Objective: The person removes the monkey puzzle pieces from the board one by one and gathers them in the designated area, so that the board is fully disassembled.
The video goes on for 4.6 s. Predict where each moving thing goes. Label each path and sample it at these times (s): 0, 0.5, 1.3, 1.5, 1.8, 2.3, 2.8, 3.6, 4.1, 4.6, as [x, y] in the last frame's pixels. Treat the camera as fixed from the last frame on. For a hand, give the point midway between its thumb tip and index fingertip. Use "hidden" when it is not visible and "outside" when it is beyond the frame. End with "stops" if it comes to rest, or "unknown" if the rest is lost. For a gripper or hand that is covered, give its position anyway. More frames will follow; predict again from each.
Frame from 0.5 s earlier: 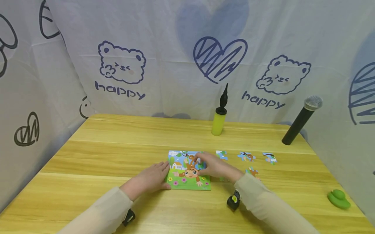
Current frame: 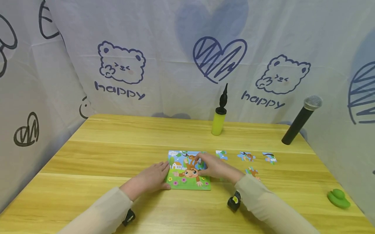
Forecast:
puzzle piece with monkey eye, sky and tree: [200, 168] [200, 168] [199, 168] [200, 168] [209, 163] [243, 162] [272, 174] [279, 176] stops
right hand: [194, 165] [196, 166] [197, 169] [198, 166] [208, 159] [240, 156] [267, 167] [273, 167] [258, 157] [222, 159]

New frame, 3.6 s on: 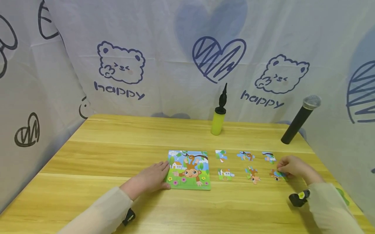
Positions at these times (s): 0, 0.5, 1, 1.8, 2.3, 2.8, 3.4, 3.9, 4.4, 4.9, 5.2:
green corner puzzle piece with two flowers: [175, 181] [175, 181] [175, 181] [175, 181] [175, 181] [173, 180] [174, 177] [175, 173] [198, 173] [223, 188] [229, 198]
right hand: [273, 166] [257, 157] [222, 158] [178, 168] [174, 172] [175, 172] [175, 167] [180, 167] [201, 166] [224, 181] [229, 188]

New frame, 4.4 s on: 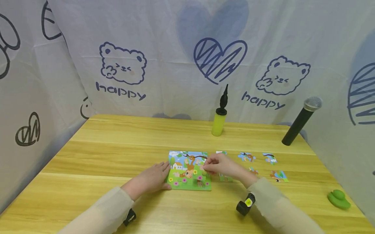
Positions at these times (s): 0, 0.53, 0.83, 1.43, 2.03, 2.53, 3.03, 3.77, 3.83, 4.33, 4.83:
green corner puzzle piece with two flowers: [199, 174] [225, 189] [231, 199] [231, 203] stops
right hand: [202, 166] [225, 182] [230, 189] [231, 194] [228, 191] [207, 179] [192, 175] [191, 174] [191, 174] [192, 171] [197, 169]

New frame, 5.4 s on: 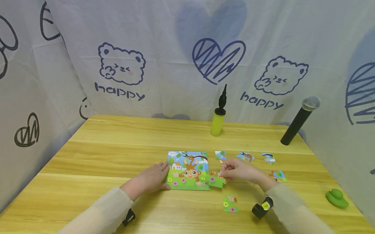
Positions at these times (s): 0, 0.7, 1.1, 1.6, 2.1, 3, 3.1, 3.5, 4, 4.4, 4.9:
green edge puzzle piece with pink flower: [217, 181] [254, 198] [260, 205] stops
right hand: [219, 172] [253, 186] [259, 192] [260, 192] [259, 193] [259, 192] [258, 189] [240, 176] [208, 171] [199, 171] [198, 169]

